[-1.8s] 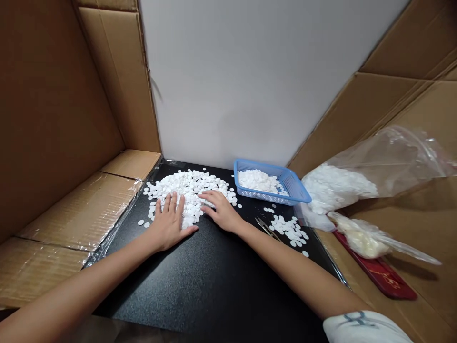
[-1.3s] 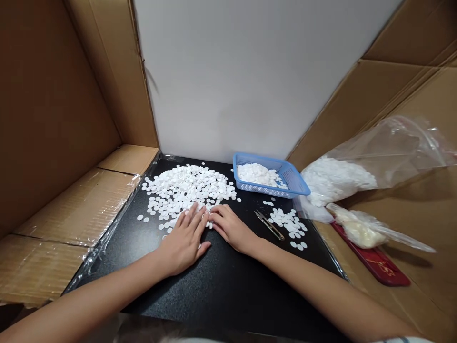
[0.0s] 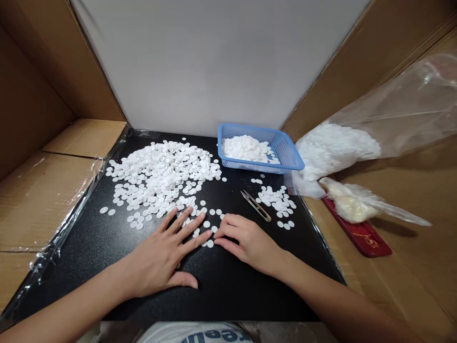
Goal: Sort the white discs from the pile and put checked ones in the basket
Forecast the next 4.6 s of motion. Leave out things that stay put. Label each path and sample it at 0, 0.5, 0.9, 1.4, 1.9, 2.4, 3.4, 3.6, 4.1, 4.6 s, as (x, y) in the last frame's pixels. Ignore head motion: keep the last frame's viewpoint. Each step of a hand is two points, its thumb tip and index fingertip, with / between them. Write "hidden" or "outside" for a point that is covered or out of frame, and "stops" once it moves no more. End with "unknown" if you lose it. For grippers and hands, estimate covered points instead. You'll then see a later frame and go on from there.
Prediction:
batch of white discs: (200, 227) (201, 226) (204, 225) (194, 222) (189, 226) (194, 233) (201, 244) stops
left hand: (200, 285)/(214, 232) (194, 252)/(203, 206) (200, 224)/(208, 197) (193, 238)/(200, 195) (192, 233)/(198, 198) (198, 215)/(201, 215) (205, 211)/(203, 220) (201, 211)/(210, 215) (209, 222)/(207, 226) (203, 221)/(206, 225)
right hand: (216, 237)/(216, 242) (224, 219)/(225, 218) (224, 211)/(215, 209) (221, 207)/(215, 210) (213, 212)/(204, 210) (208, 213)/(212, 217) (224, 238)/(228, 243) (230, 225)/(227, 233) (225, 217)/(220, 218) (218, 228)/(220, 229)

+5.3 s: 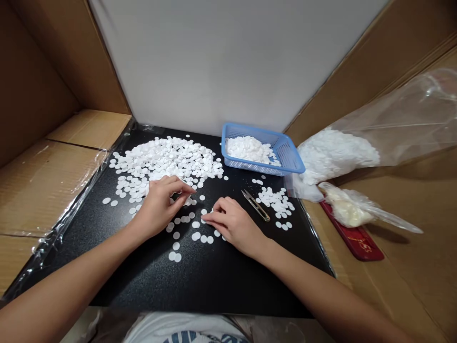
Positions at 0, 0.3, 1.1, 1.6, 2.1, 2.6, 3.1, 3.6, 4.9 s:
metal thread snips: (256, 205) (256, 205) (256, 205) (256, 205) (256, 205) (256, 205) (247, 196) (255, 186) (206, 215)
small white disc: hidden hidden (208, 218) (204, 222) (206, 218) (207, 217) (205, 216) (201, 213) (199, 214)
left hand: (189, 193)/(193, 196) (192, 202)/(197, 205) (210, 220)/(200, 233) (210, 225)/(197, 238) (205, 232)/(194, 244) (207, 223)/(200, 221) (204, 216)/(198, 217) stops
right hand: (207, 220)/(201, 220) (200, 217)/(203, 222) (204, 214)/(211, 218) (202, 220)/(205, 222) (204, 217)/(207, 218) (205, 215)/(210, 216) (245, 194)/(247, 194) (249, 182)/(238, 173) (207, 218)/(206, 228)

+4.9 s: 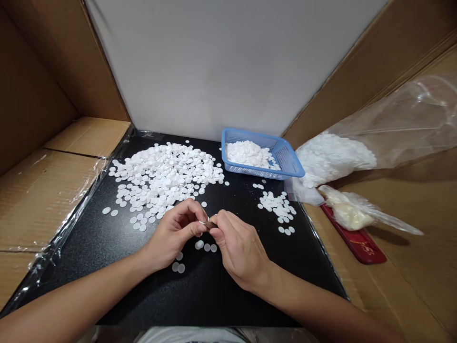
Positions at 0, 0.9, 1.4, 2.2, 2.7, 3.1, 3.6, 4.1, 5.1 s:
metal thread snips: (212, 225) (216, 222) (235, 230) (278, 191) (237, 199) (241, 203) (247, 208) stops
left hand: (210, 222)/(203, 225) (210, 220)/(204, 223) (214, 221)/(206, 225) (180, 180)/(184, 187) (183, 183)/(182, 188) (185, 187)/(184, 191) (186, 187)/(184, 193) (185, 187)/(183, 193) (206, 238)/(203, 242)
right hand: (213, 228)/(211, 237) (218, 217)/(213, 223) (217, 223)/(208, 224) (272, 198)/(274, 201) (237, 201)/(233, 190) (220, 216)/(211, 216) (222, 213)/(219, 214) (217, 221)/(213, 223) (218, 231)/(220, 234)

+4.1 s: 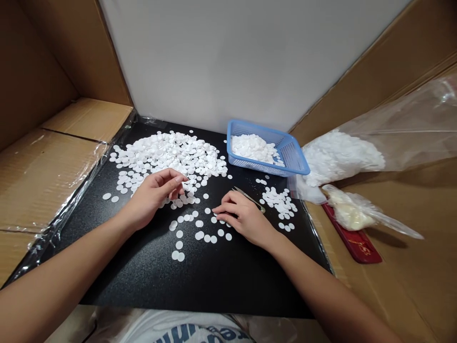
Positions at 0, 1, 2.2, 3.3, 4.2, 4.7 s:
batch of white discs: (201, 229) (201, 229) (200, 228) (206, 239) (187, 235) (190, 245)
left hand: (188, 176)/(185, 183) (206, 228)/(203, 232) (177, 256)/(177, 258) (183, 239)/(180, 248) (179, 250)/(183, 250) (169, 251)/(173, 258)
right hand: (218, 213)/(213, 215) (217, 223)/(220, 226) (209, 246)/(210, 247) (200, 229)/(202, 233) (191, 246)/(194, 246) (180, 238)/(181, 236)

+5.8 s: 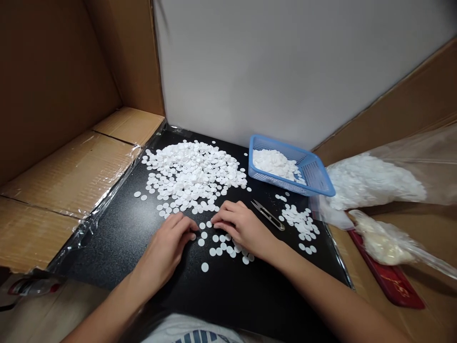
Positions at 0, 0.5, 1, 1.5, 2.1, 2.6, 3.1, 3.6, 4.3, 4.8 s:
batch of white discs: (224, 246) (224, 246) (224, 246) (224, 246) (229, 245) (230, 242) (229, 240) (208, 238) (217, 273) (212, 264)
left hand: (190, 231)/(198, 235) (193, 232)/(194, 236) (196, 237)/(192, 239) (193, 231)/(200, 238) (209, 259)/(215, 216) (222, 254)/(233, 223) (221, 216)/(231, 216) (205, 220)/(216, 215) (213, 299)/(237, 275) (200, 251)/(217, 241)
right hand: (214, 224)/(211, 227) (214, 224)/(214, 228) (238, 222)/(226, 222) (241, 230)/(224, 223) (230, 226)/(226, 229) (299, 211)/(297, 216) (229, 259)/(238, 210) (196, 258)/(201, 219) (207, 219)/(197, 203) (236, 242)/(221, 231)

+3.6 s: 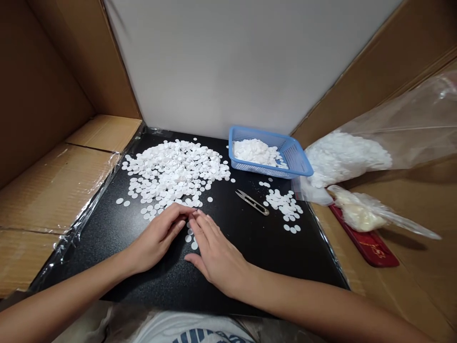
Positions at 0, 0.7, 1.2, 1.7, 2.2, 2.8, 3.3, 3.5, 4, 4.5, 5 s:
batch of white discs: (191, 236) (203, 269) (198, 262) stops
left hand: (186, 219)/(197, 213) (199, 294)/(221, 268) (186, 251)/(202, 238) (198, 245)/(210, 234) (195, 246)/(206, 237) (193, 233)/(205, 231) (186, 214)/(193, 215) (199, 226)/(202, 220) (202, 231)/(202, 235) (194, 221)/(195, 221) (195, 219)/(195, 224)
right hand: (184, 258)/(185, 219) (192, 218)/(180, 204) (220, 236)/(205, 227) (219, 218)/(215, 220) (209, 217)/(202, 217) (221, 209)/(224, 212) (213, 216)/(205, 215) (212, 220)/(204, 218) (219, 228)/(216, 232) (220, 225)/(220, 228) (225, 219)/(225, 222)

